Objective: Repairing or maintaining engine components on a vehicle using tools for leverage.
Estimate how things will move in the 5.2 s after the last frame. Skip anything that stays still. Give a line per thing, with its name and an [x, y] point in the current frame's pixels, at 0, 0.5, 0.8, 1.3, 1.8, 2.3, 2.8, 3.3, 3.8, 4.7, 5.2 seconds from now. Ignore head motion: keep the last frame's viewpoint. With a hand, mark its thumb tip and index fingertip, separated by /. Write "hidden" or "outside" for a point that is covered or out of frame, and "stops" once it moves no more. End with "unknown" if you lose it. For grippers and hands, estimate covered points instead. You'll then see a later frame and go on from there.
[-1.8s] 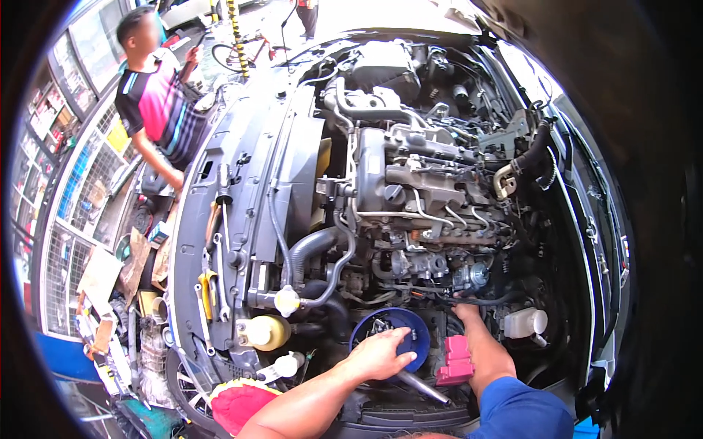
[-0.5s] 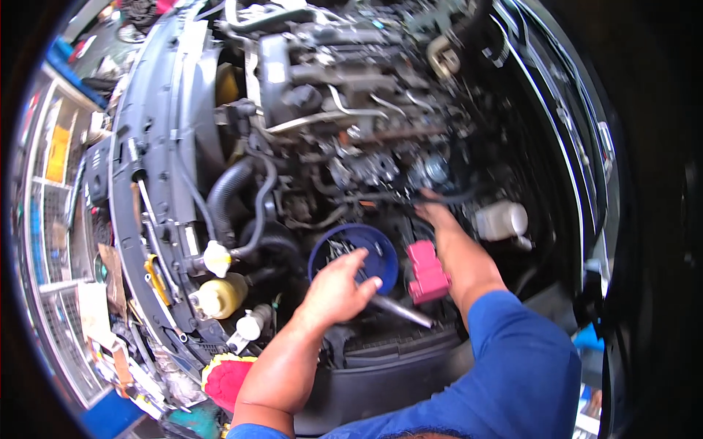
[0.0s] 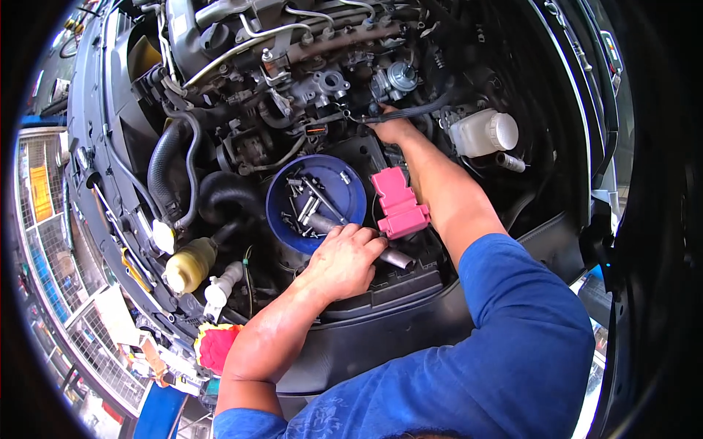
metal pipe: [362, 241] [295, 244] [334, 108] [337, 95] [407, 70] [403, 88] [401, 97] [440, 68] [359, 118] [443, 75] [351, 120]
left hand: [367, 266]/[382, 242] [298, 269]/[277, 239] [325, 121]/[306, 90] [352, 99]/[346, 80] [413, 78]/[407, 66] [426, 90]/[412, 81] [418, 102]/[403, 85] [457, 65]/[444, 62] [360, 124]/[352, 106] [458, 65]/[444, 65] [351, 130]/[344, 114]
right hand: [365, 120]/[369, 109] [362, 122]/[366, 113] [370, 125]/[367, 116] [338, 132]/[338, 120] [346, 115]/[348, 100] [356, 116]/[356, 102] [381, 116]/[382, 106] [375, 138]/[384, 125] [368, 126]/[379, 112] [383, 131]/[377, 131] [361, 127]/[372, 115]

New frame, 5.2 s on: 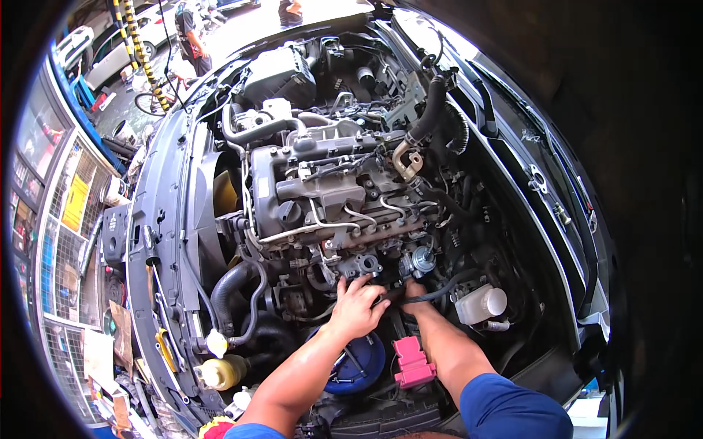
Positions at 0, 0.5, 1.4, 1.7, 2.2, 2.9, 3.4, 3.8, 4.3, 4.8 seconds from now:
metal pipe: [389, 294] [427, 288] [458, 259] [433, 259] [314, 351] [367, 393] [381, 392] stops
ratchet wrench with black and blue handle: hidden hidden hidden hidden hidden [424, 298] [429, 308] [418, 321] [366, 370] [369, 364]
left hand: [388, 302]/[384, 289] [445, 286]/[441, 277] [466, 263]/[457, 261] [452, 263]/[446, 260] [338, 372]/[330, 359] [403, 423]/[398, 405] [355, 344]/[352, 338] [353, 334]/[351, 329] [339, 349]/[346, 337] [347, 348]/[351, 338]
right hand: [395, 296]/[406, 286] [403, 289]/[405, 281] [404, 288]/[409, 283] [396, 285]/[402, 276] [414, 284]/[416, 279] [425, 303]/[426, 298] [426, 314]/[426, 310] [411, 328]/[413, 322] [376, 367]/[370, 360] [375, 361]/[371, 355]

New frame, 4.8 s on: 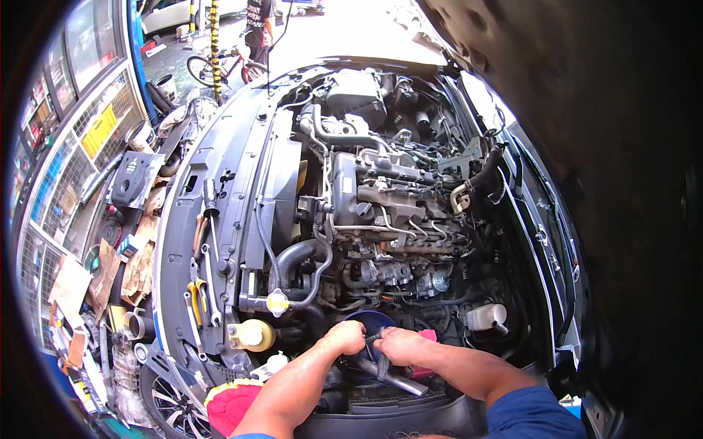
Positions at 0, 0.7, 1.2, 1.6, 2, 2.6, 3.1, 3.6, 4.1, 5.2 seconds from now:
metal pipe: [393, 379] [393, 379] [393, 379] [393, 379] [393, 379] [393, 379] [387, 374] [386, 375] [393, 364] [386, 360]
ratchet wrench with black and blue handle: [380, 354] [379, 353] [395, 340] [426, 328] [434, 325] [453, 298] [440, 309] [440, 285] [432, 296] [442, 291]
left hand: [360, 339]/[363, 333] [362, 340]/[367, 332] [374, 334]/[375, 326] [385, 316]/[381, 318] [388, 329]/[389, 316] [404, 371]/[405, 359] [398, 396]/[414, 388] [392, 390]/[413, 382] [390, 370]/[409, 361] [400, 371]/[417, 359]
right hand: [387, 352]/[382, 347] [388, 349]/[381, 344] [394, 347]/[388, 341] [411, 333]/[406, 330] [421, 332]/[420, 328] [434, 297]/[433, 296] [426, 304]/[426, 306] [437, 289]/[439, 277] [427, 292]/[425, 290] [449, 286]/[447, 288]

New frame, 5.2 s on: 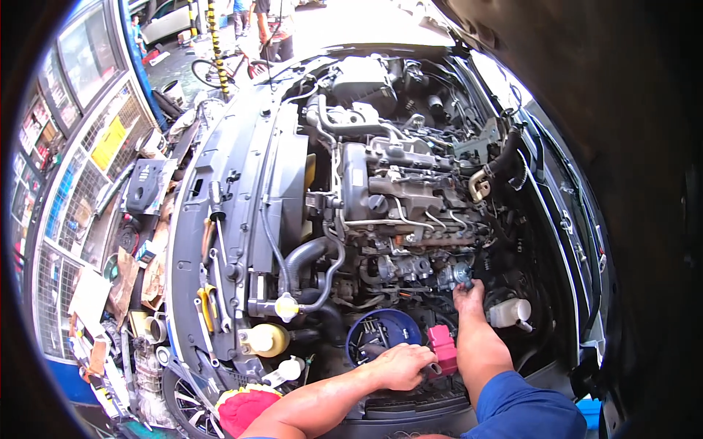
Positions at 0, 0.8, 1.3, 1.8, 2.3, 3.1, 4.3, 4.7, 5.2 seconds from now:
metal pipe: [404, 360] [407, 358] [396, 338] [416, 288] [420, 301] [434, 284] [451, 291] [517, 283] [450, 292]
ratchet wrench with black and blue handle: [464, 283] [455, 285] [461, 286] [446, 295] hidden hidden hidden hidden hidden
left hand: [418, 373]/[436, 360] [417, 370]/[434, 357] [416, 344]/[417, 329] [417, 276]/[407, 271] [419, 303]/[408, 293] [434, 278]/[439, 265] [467, 298]/[460, 282] [544, 290]/[534, 271] [462, 298]/[460, 285]
right hand: [471, 278]/[469, 280] [455, 281]/[455, 278] [460, 280]/[457, 277] [454, 284]/[457, 282] [456, 284]/[460, 282] [455, 282]/[454, 279] [464, 284]/[458, 282] [476, 281]/[463, 270] [471, 277]/[459, 273]

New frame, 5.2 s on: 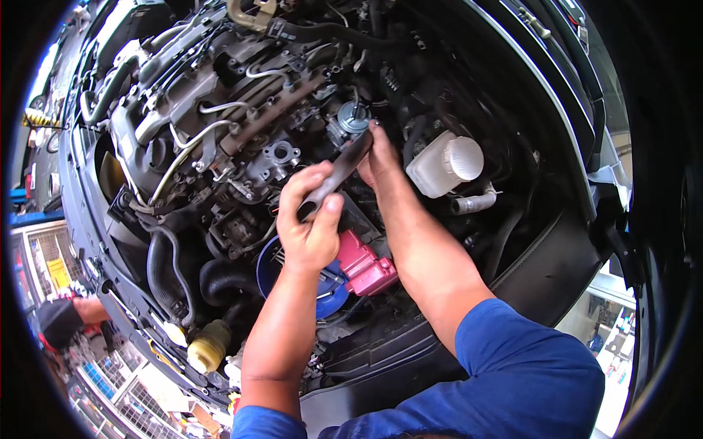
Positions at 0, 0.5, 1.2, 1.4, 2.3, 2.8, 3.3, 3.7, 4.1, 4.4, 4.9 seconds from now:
metal pipe: [337, 175] [408, 114] [350, 163] [348, 141] [401, 89] [319, 189] [338, 155] [344, 137] [328, 168] [321, 185] [333, 161]
left hand: [342, 194]/[329, 173] [445, 108]/[429, 105] [365, 169]/[363, 145] [374, 124]/[367, 128] [430, 82]/[418, 85] [319, 211]/[298, 181] [363, 144]/[357, 142] [374, 119]/[373, 121] [334, 172]/[323, 154] [313, 207]/[290, 179] [328, 166]/[326, 160]
right hand: [381, 116]/[361, 118] [399, 111]/[380, 111] [380, 118]/[365, 120] [381, 117]/[369, 121] [375, 105]/[366, 98] [363, 126]/[359, 134] [374, 120]/[366, 127] [372, 115]/[362, 120] [369, 123]/[366, 133] [361, 128]/[361, 137] [369, 124]/[366, 133]

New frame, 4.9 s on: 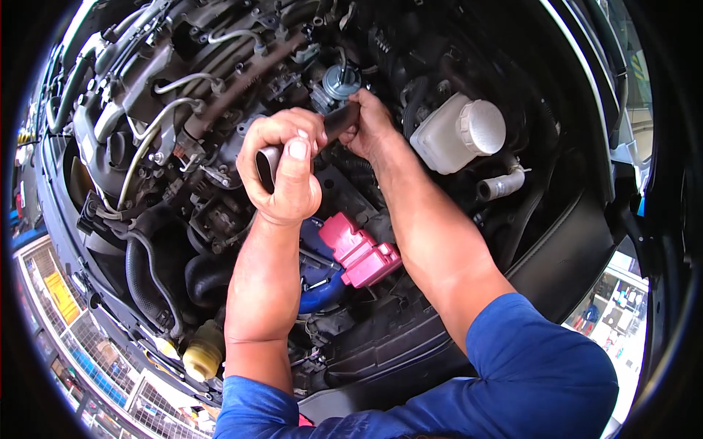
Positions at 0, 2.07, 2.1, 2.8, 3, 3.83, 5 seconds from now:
metal pipe: [309, 136] [363, 87] [386, 68] [287, 185] [276, 174] [266, 216] [268, 215]
left hand: [302, 144]/[300, 136] [360, 107]/[354, 96] [378, 85]/[366, 76] [287, 210]/[272, 174] [294, 144]/[279, 126] [248, 242]/[232, 226] [252, 240]/[232, 227]
right hand: [351, 91]/[348, 100] [337, 104]/[329, 116] [334, 104]/[326, 116] [334, 111]/[330, 122] [332, 109]/[325, 122] [312, 128]/[321, 128] [316, 128]/[322, 132]

